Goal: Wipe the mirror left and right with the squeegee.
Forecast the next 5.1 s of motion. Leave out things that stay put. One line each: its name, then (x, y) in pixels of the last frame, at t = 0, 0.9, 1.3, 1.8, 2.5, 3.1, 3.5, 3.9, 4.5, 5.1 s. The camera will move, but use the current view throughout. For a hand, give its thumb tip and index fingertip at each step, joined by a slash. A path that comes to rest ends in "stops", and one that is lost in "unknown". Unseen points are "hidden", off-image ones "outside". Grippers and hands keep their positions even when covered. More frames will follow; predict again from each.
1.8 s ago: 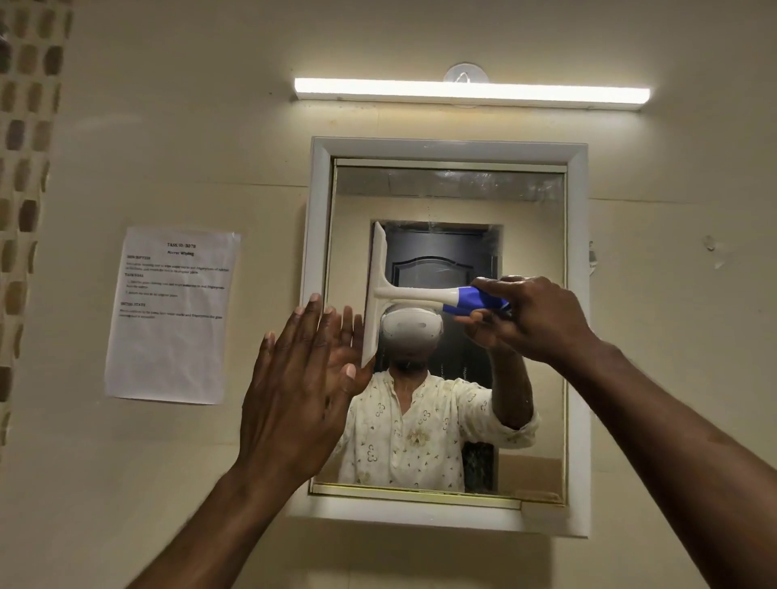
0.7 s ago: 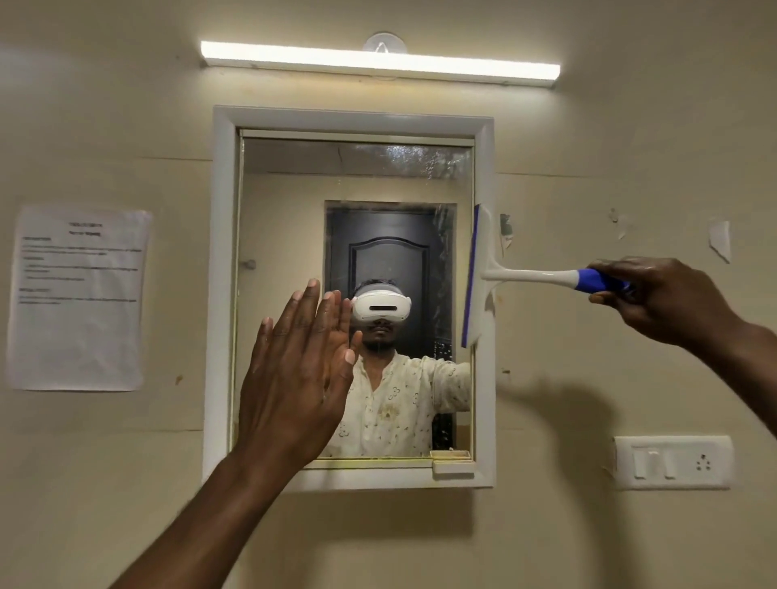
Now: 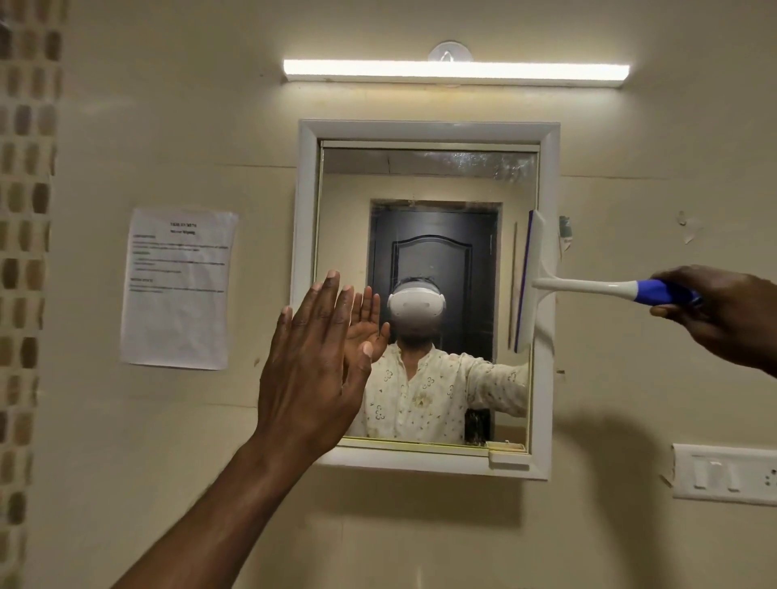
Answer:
white squeegee with blue handle: (601, 288) (376, 360) (366, 364) (411, 380) (559, 389) (606, 381) (604, 384) (613, 389) (608, 389) (604, 363)
left hand: (367, 345)/(347, 284) (261, 364)/(248, 302) (263, 368)/(250, 311) (298, 376)/(286, 321) (393, 384)/(384, 331) (419, 390)/(408, 334) (447, 389)/(440, 328) (459, 401)/(451, 337) (433, 396)/(426, 333) (431, 391)/(420, 326)
right hand: (657, 311)/(654, 281) (416, 383)/(416, 347) (404, 385)/(398, 347) (460, 402)/(446, 364) (615, 406)/(596, 375) (680, 403)/(649, 365) (684, 412)/(656, 374) (688, 416)/(664, 378) (674, 414)/(651, 378) (678, 388)/(661, 350)

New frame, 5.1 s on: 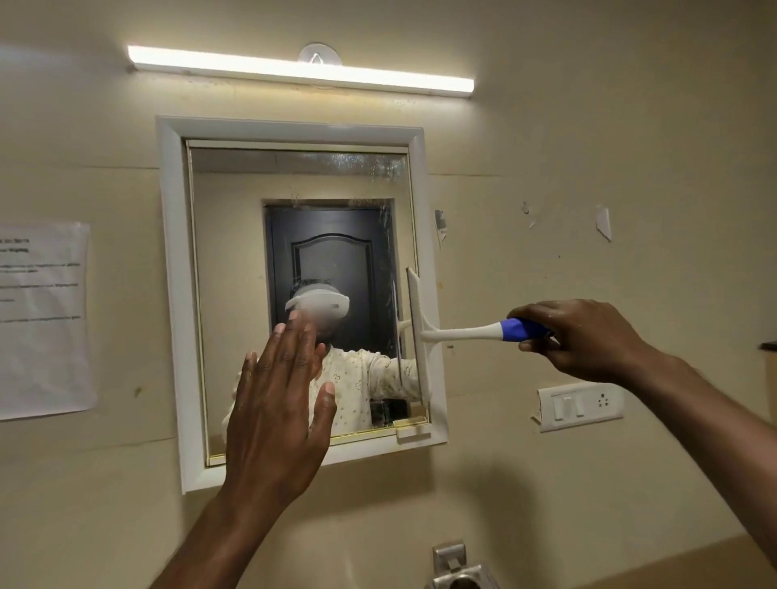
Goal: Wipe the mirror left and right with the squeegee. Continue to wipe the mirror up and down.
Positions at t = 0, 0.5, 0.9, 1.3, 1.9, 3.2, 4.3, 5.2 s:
white squeegee with blue handle: (476, 333) (417, 297) (366, 300) (314, 327) (276, 279) (259, 182) (259, 199) (265, 288)
left hand: (328, 383)/(312, 323) (264, 385)/(247, 315) (232, 393)/(212, 324) (205, 411)/(183, 342) (206, 409)/(190, 340) (154, 322)/(128, 258) (168, 333)/(143, 273) (183, 372)/(162, 316)
right hand: (527, 343)/(513, 315) (446, 331)/(453, 306) (366, 338)/(372, 336) (312, 370)/(332, 353) (268, 328)/(284, 313) (244, 214)/(276, 204) (247, 228)/(260, 236) (248, 324)/(275, 316)

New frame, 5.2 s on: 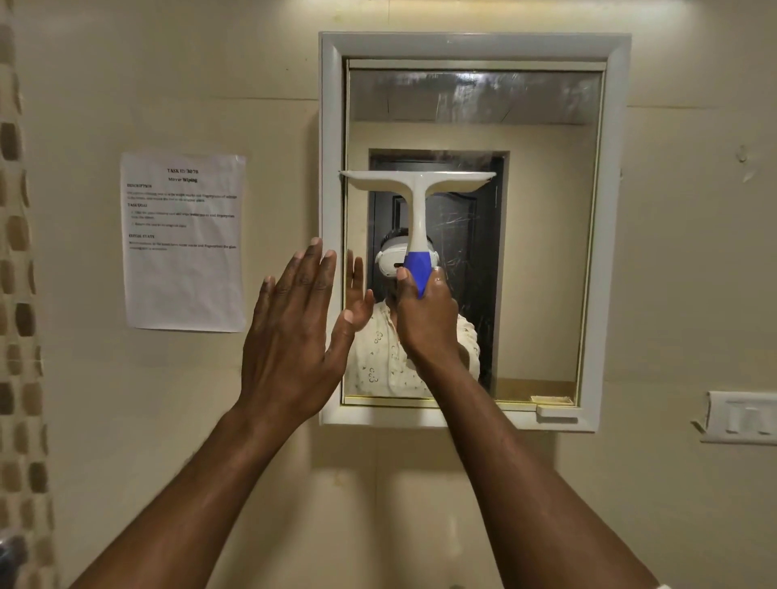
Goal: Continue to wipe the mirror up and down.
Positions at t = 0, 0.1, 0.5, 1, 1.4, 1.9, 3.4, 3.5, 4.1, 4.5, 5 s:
white squeegee with blue handle: (418, 231) (416, 243) (416, 292) (416, 348) (415, 396) (413, 454) (503, 116) (500, 116) (500, 129) (494, 173) (488, 258)
left hand: (348, 310)/(330, 249) (343, 318)/(327, 257) (335, 333)/(320, 270) (339, 354)/(324, 289) (337, 385)/(322, 320) (332, 407)/(318, 343) (384, 282)/(369, 206) (392, 284)/(379, 202) (414, 292)/(406, 220) (425, 302)/(414, 238) (414, 340)/(404, 278)
right hand: (400, 268)/(421, 264) (399, 280)/(421, 276) (400, 333)/(421, 324) (400, 391)/(416, 379) (397, 441)/(405, 448) (395, 502)/(402, 511) (488, 150)/(487, 167) (486, 149)/(486, 167) (488, 161)/(485, 179) (480, 206)/(483, 217) (473, 295)/(478, 297)

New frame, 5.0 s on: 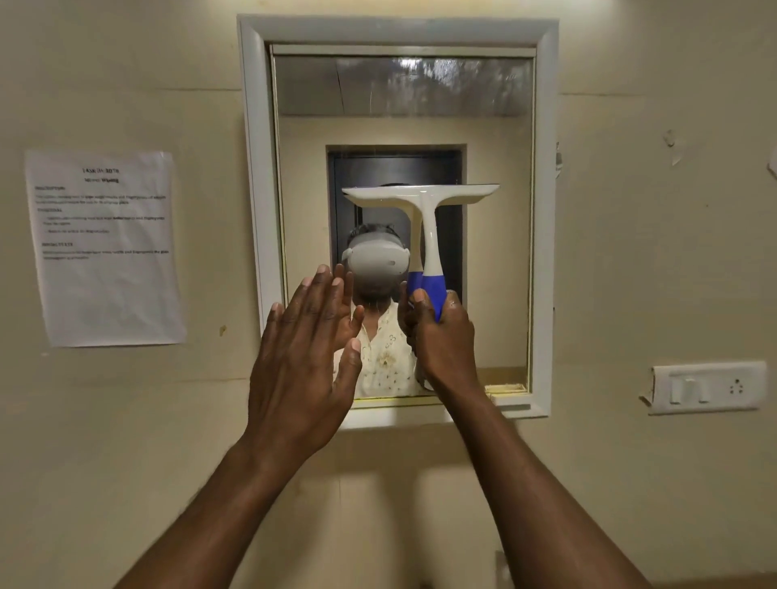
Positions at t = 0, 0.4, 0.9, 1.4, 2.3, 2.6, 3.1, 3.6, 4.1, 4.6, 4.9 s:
white squeegee with blue handle: (431, 250) (435, 314) (438, 378) (440, 438) (473, 328) (492, 166) (480, 114) (475, 120) (472, 182) (472, 261) (474, 306)
left hand: (352, 340)/(339, 275) (351, 364)/(337, 301) (353, 380)/(338, 317) (353, 390)/(337, 325) (362, 366)/(345, 289) (368, 346)/(353, 268) (379, 330)/(358, 265) (377, 334)/(360, 269) (384, 348)/(374, 280) (389, 365)/(377, 299) (390, 376)/(376, 311)
right hand: (418, 289)/(425, 291) (420, 356)/(428, 353) (422, 421)/(426, 431) (422, 484)/(427, 502) (460, 370)/(453, 385) (485, 197)/(479, 218) (471, 147)/(470, 167) (463, 150)/(463, 169) (461, 213)/(458, 229) (460, 295)/(456, 304) (458, 341)/(455, 344)

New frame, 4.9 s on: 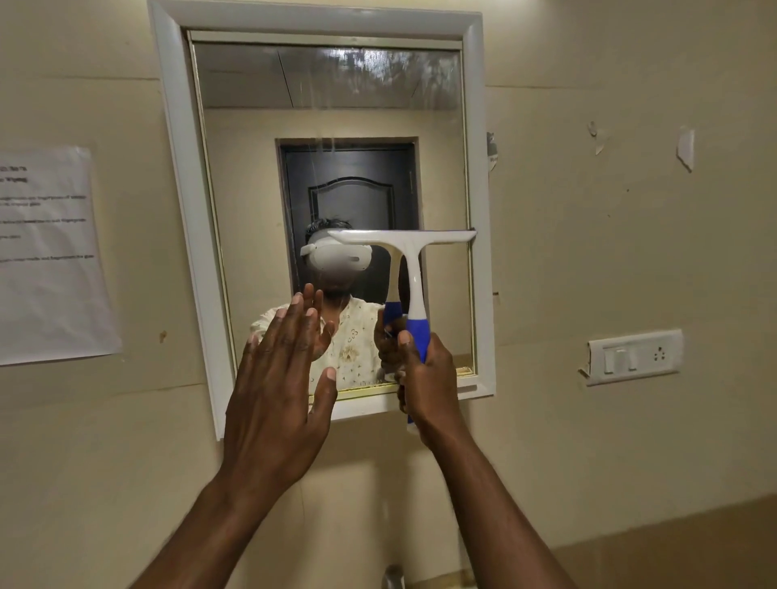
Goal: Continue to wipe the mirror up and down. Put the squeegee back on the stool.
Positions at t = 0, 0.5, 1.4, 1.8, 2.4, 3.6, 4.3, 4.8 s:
white squeegee with blue handle: (416, 295) (424, 369) (430, 433) (433, 446) (428, 439) (274, 402) (123, 506) (43, 532)
left hand: (331, 369)/(315, 306) (326, 375)/(309, 309) (321, 402)/(303, 335) (322, 422)/(304, 353) (300, 424)/(277, 355) (166, 519)/(146, 454) outside outside
right hand: (402, 330)/(401, 333) (409, 407)/(408, 422) (418, 479)/(422, 504) (423, 488)/(429, 515) (420, 481)/(429, 512) (270, 448)/(280, 474) (116, 566)/outside outside

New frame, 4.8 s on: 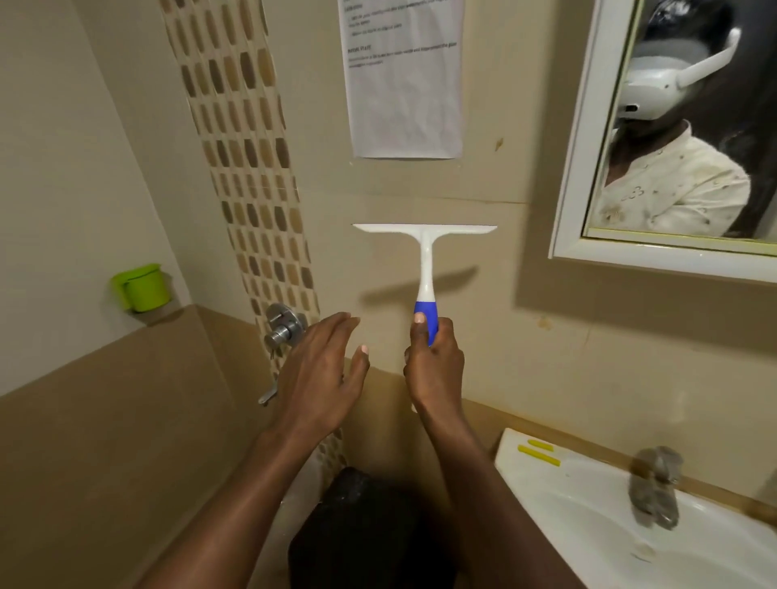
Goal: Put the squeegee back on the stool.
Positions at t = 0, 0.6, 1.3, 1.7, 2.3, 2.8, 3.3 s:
white squeegee with blue handle: (426, 279) (388, 348) (376, 444) (378, 492) (376, 517) stops
left hand: (363, 347)/(356, 319) (324, 391)/(321, 369) (314, 476)/(312, 444) (310, 514)/(307, 484) (309, 543)/(306, 509) stops
right hand: (418, 314)/(414, 330) (378, 369)/(376, 382) (367, 465)/(366, 473) (369, 511)/(366, 521) (362, 533)/(360, 547) (363, 543)/(368, 554) (365, 538)/(371, 551)

